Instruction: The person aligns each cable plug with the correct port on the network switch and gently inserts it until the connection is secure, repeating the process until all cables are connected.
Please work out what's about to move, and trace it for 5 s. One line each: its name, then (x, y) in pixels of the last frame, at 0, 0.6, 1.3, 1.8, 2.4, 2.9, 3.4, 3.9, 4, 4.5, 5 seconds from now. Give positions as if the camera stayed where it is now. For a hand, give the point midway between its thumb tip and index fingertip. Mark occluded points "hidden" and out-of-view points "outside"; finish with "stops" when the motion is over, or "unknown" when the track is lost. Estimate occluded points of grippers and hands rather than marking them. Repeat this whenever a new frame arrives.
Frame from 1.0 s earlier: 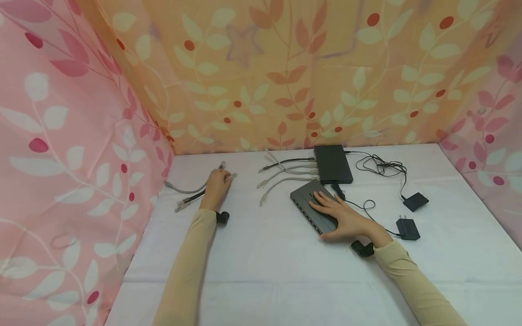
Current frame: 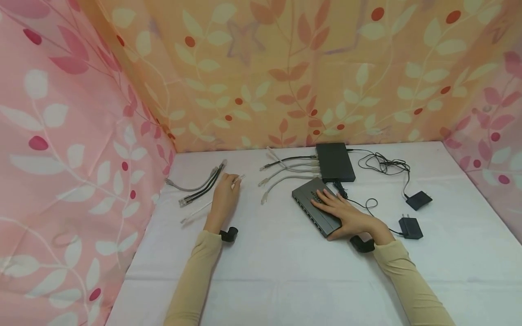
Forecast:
white ethernet cable: (206, 207) (223, 217) (224, 242) (293, 215) (310, 229) (316, 232) (317, 231) (317, 230) (317, 230) (287, 255) (287, 255)
left hand: (238, 180) (259, 189) (278, 205) (292, 220) (309, 233) (314, 236) (317, 235) (318, 234) (318, 234) (293, 223) (260, 199)

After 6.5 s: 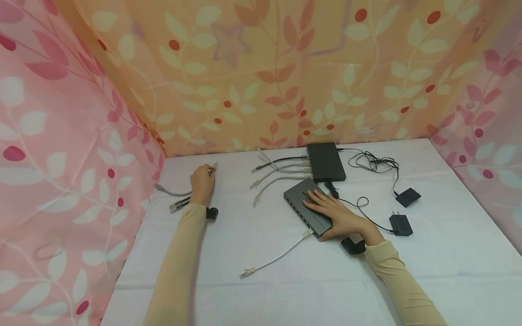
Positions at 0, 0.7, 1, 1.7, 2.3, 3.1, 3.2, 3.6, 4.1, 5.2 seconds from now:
black ethernet cable: (187, 203) (184, 204) (188, 207) (191, 211) (197, 220) (216, 233) (263, 202) (275, 209) (283, 216) (293, 225)
left hand: (209, 171) (210, 174) (214, 178) (221, 185) (234, 191) (261, 204) (264, 205) (275, 213) (285, 218) (294, 230)

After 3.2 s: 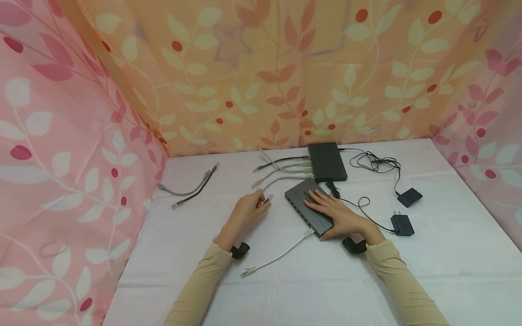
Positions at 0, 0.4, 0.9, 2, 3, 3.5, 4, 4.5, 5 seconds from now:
black ethernet cable: (264, 202) (276, 208) (284, 215) (294, 224) (275, 241) stops
left hand: (265, 205) (276, 212) (285, 217) (295, 230) (300, 229) (299, 231) (284, 221) (256, 201) (236, 189)

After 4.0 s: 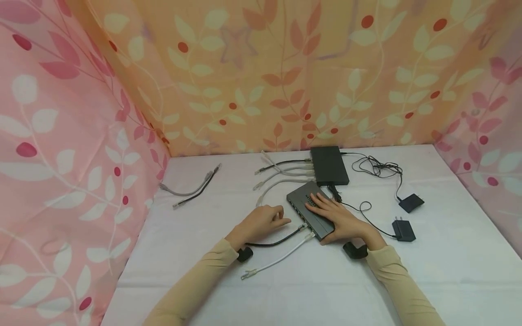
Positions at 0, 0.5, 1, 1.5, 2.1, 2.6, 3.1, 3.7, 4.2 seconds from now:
black ethernet cable: (201, 191) (201, 191) (201, 191) (201, 191) (189, 200) (189, 199) (191, 200) (191, 201) (196, 199)
left hand: (285, 223) (258, 203) (238, 190) (223, 179) (215, 172) (213, 171) (215, 174) (219, 177) (223, 179)

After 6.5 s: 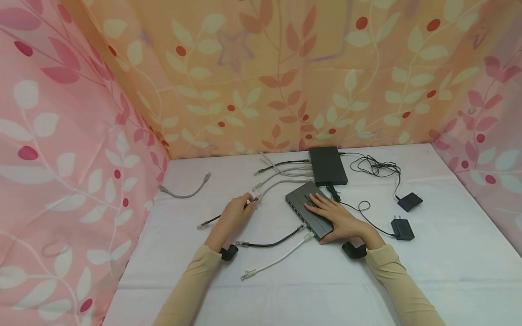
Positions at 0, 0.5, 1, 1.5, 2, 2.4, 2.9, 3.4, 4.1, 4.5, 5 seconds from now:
black ethernet cable: (219, 216) (227, 221) (236, 226) (243, 226) (244, 230) (243, 233) (246, 231) (248, 229) (265, 230) stops
left hand: (253, 204) (263, 211) (273, 216) (283, 221) (289, 223) (292, 224) (293, 223) (293, 222) (280, 221) (261, 210) (242, 202)

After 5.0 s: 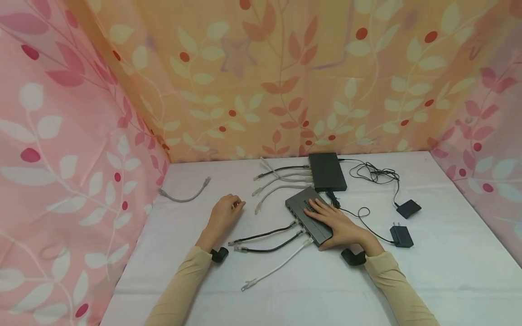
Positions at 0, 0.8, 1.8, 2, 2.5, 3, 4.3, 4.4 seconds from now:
gray ethernet cable: (186, 200) (186, 200) (181, 201) (181, 201) (181, 201) (181, 202) (187, 210) (188, 211)
left hand: (241, 206) (216, 191) (204, 184) (203, 185) (203, 185) (203, 186) (214, 195) (216, 195)

